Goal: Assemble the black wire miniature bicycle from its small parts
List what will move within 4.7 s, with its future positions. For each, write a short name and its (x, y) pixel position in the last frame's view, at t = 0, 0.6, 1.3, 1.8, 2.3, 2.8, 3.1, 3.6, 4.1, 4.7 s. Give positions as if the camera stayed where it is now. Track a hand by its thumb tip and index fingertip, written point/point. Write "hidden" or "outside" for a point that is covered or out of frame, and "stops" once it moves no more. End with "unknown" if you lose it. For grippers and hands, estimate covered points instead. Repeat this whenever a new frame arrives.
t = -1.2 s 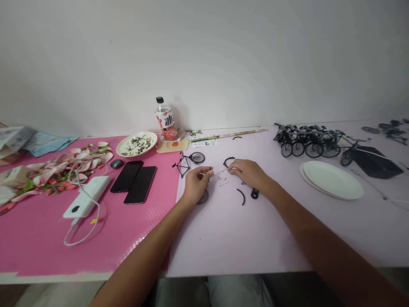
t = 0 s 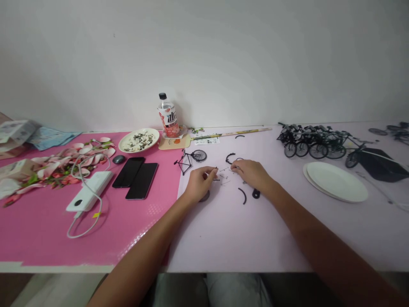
small black wire bicycle part: (216, 178) (219, 181) (220, 182) (221, 183) (222, 182) stops
left hand: (218, 169)/(219, 174) (221, 174)/(221, 179) (221, 175)/(222, 180) (222, 176)/(223, 180) (225, 176)/(225, 176) (226, 175)/(227, 175) (227, 175)/(226, 175) (228, 174)/(227, 176) (227, 176)/(226, 175) (228, 177)/(227, 173)
right hand: (233, 168)/(232, 172) (234, 168)/(233, 171) (231, 170)/(232, 173) (232, 169)/(232, 171) (224, 167)/(224, 171) stops

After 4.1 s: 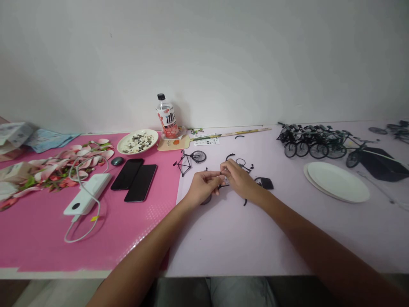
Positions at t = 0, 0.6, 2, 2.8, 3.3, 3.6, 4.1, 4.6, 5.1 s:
small black wire bicycle part: (224, 183) (224, 181) (217, 175) (216, 178) (218, 178) stops
left hand: (226, 177)/(226, 176) (228, 179)/(226, 174) (214, 176)/(221, 172) (216, 175)/(219, 170) (222, 174)/(222, 172) stops

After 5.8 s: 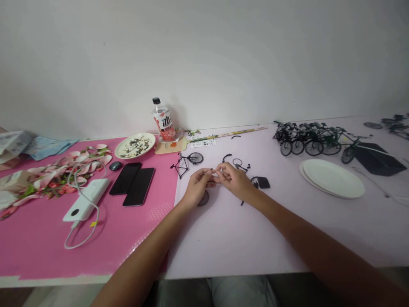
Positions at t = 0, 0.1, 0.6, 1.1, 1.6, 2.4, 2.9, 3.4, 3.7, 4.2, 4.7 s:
left hand: (216, 169)/(215, 173) (215, 169)/(215, 173) (213, 169)/(215, 174) (216, 170)/(217, 175) (216, 170)/(218, 172) (218, 171)/(221, 174) (218, 171)/(221, 173) (216, 171)/(220, 180) (217, 171)/(219, 178) (218, 172)/(220, 175) (218, 173)/(221, 175)

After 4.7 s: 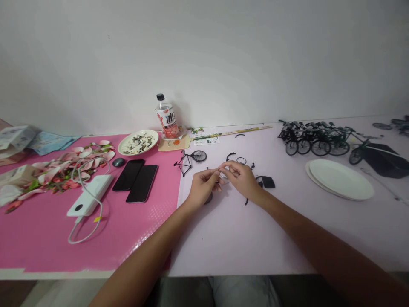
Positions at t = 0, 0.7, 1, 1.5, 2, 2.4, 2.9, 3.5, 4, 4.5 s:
thin black mini screwdriver: hidden hidden hidden hidden hidden (235, 168) (232, 168) (227, 170) stops
left hand: (223, 171)/(225, 174) (224, 174)/(224, 172) (225, 174)/(224, 171) (223, 174)/(224, 174) (219, 171)/(218, 170) (219, 170)/(217, 171) (221, 170)/(217, 172) (216, 170)/(214, 171) stops

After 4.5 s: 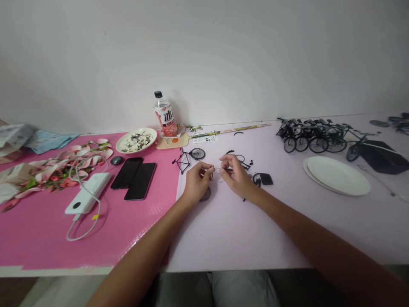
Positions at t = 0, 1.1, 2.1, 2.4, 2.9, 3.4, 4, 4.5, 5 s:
left hand: (213, 169)/(213, 170) (211, 169)/(212, 170) (210, 166)/(211, 167) (211, 166)/(212, 167) (211, 166)/(211, 167) (210, 161)/(209, 162) (213, 163)/(213, 164) stops
right hand: (221, 170)/(220, 162) (227, 170)/(223, 172) (229, 170)/(226, 173) (228, 171)/(224, 176) (228, 171)/(226, 176) (226, 170)/(226, 174) (223, 164)/(224, 168) (222, 163)/(223, 169) (221, 166)/(221, 170)

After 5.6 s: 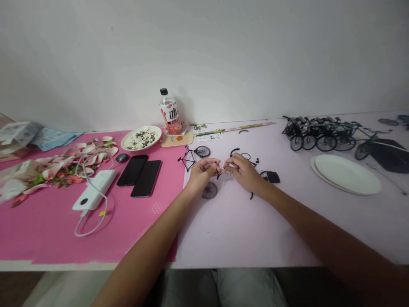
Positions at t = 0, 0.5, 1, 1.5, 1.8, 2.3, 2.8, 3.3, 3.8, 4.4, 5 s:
left hand: (221, 163)/(218, 164) (224, 168)/(220, 166) (223, 165)/(223, 166) (218, 159)/(222, 161) (229, 168)/(226, 169) (232, 171)/(228, 168) (229, 168)/(224, 168) (225, 164)/(220, 165) stops
right hand: (225, 166)/(225, 169) (225, 168)/(222, 170) (227, 166)/(225, 170) (232, 165)/(228, 170) (231, 164)/(227, 169) (228, 164)/(225, 167) (231, 162)/(230, 162) (227, 165)/(226, 164) stops

